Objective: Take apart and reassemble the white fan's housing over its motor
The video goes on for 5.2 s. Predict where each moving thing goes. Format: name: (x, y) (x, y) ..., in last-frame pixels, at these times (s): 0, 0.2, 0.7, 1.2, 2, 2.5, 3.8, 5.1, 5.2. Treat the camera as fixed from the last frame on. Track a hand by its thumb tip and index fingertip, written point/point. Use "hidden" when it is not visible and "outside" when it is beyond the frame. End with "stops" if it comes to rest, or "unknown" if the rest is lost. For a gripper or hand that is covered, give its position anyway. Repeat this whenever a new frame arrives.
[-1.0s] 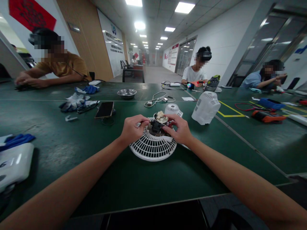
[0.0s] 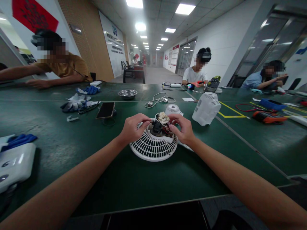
right hand: (169, 126)/(167, 117) (169, 124)/(169, 120) (168, 122)/(169, 122) (168, 126)/(168, 124) (168, 124)/(167, 124) (169, 122)/(169, 127) (168, 127)/(169, 125) (172, 119)/(170, 119) (175, 116)/(172, 115)

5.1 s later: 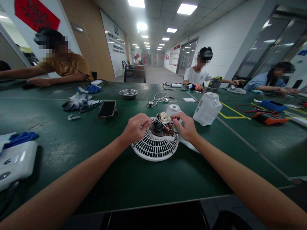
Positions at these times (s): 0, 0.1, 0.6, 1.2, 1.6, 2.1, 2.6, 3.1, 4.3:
small white domed motor cover: (174, 110) (174, 110) (175, 113) (177, 107) (174, 108) (173, 108) (172, 108) (171, 108) (160, 121)
left hand: (150, 122)/(151, 124) (150, 121)/(151, 125) (151, 121)/(148, 127) (157, 142)/(155, 114) (157, 137)/(152, 111) (155, 135)/(153, 114) (157, 137)/(154, 112) (159, 136)/(155, 110) (157, 136)/(156, 120)
right hand: (173, 119)/(171, 119) (176, 116)/(174, 115) (174, 123)/(179, 109) (189, 106)/(180, 109) (185, 108)/(178, 109) (183, 108)/(178, 109) (182, 109)/(178, 109) (181, 110)/(179, 108) (166, 133)/(168, 113)

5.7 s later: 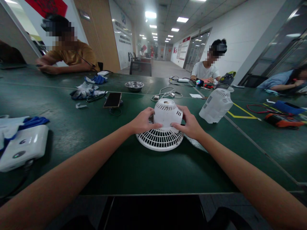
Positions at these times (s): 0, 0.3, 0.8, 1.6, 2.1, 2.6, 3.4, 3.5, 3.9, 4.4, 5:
white fan grille with motor: (160, 134) (160, 134) (158, 133) (162, 132) (161, 132) (160, 127) stops
left hand: (162, 125)/(160, 115) (162, 125)/(160, 114) (161, 126)/(160, 114) (163, 133)/(161, 99) (161, 136)/(163, 103) (148, 111)/(147, 100) (141, 116)/(139, 118) (140, 115)/(138, 119) (138, 115)/(136, 120) (139, 117)/(135, 119) (143, 118)/(143, 113)
right hand: (171, 125)/(173, 106) (171, 125)/(173, 106) (169, 128)/(173, 107) (172, 129)/(172, 105) (172, 130)/(171, 106) (180, 122)/(181, 102) (185, 118)/(182, 117) (184, 119)/(181, 118) (183, 118)/(183, 120) (189, 118)/(192, 120) (171, 130)/(177, 103)

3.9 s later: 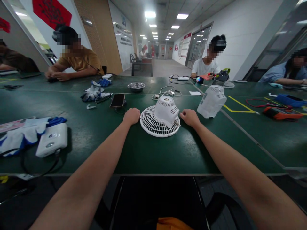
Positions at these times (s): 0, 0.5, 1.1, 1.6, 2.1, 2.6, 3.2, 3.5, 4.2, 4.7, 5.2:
white fan grille with motor: (160, 122) (160, 122) (159, 123) (160, 115) (168, 110) (169, 114) (155, 106) stops
small white domed motor cover: (167, 110) (167, 110) (167, 110) (174, 104) (177, 105) (180, 107) (192, 106) (192, 107) (192, 107) hidden hidden
large white fan housing: (212, 102) (212, 102) (212, 102) (212, 102) (212, 102) (212, 102) (212, 102) (214, 102) (217, 92) (198, 97) (222, 100)
left hand: (140, 113)/(138, 118) (141, 115)/(138, 117) (144, 116)/(144, 111) (144, 103)/(143, 103) (158, 112)/(157, 114) (158, 114)/(156, 117) (147, 110)/(145, 110) stops
right hand: (181, 114)/(181, 117) (186, 115)/(189, 116) (168, 124)/(173, 101) (175, 113)/(182, 96) (181, 105)/(179, 106) (185, 104)/(188, 102) (193, 108)/(197, 102) (210, 103)/(225, 94) (207, 100)/(223, 99) (195, 103)/(208, 97) (219, 105)/(235, 99)

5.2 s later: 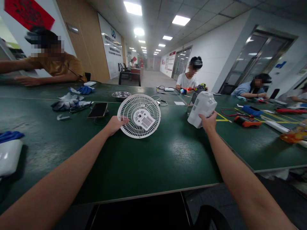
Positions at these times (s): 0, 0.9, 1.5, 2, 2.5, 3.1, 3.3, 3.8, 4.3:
right hand: (200, 114)/(212, 109) (204, 109)/(218, 102) (201, 110)/(215, 102) (194, 109)/(210, 101) (165, 118)/(172, 112) (163, 116)/(164, 113) (156, 117)/(152, 121) (155, 119)/(152, 123) (155, 118)/(155, 127)

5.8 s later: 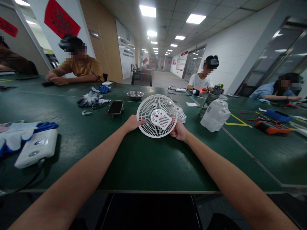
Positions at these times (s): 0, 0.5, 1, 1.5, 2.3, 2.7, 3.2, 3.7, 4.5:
left hand: (147, 121)/(145, 121) (146, 120)/(145, 121) (146, 120)/(145, 121) (146, 120)/(145, 121) (151, 116)/(140, 100) (153, 117)/(140, 101) (154, 117)/(140, 100) (150, 117)/(141, 107) (149, 116)/(141, 109)
right hand: (170, 116)/(174, 126) (168, 128)/(170, 126) (168, 128)/(169, 127) (168, 128)/(170, 127) (166, 126)/(169, 125) (164, 126)/(165, 127) (165, 126)/(167, 125) (166, 127)/(169, 130) (166, 125)/(169, 130)

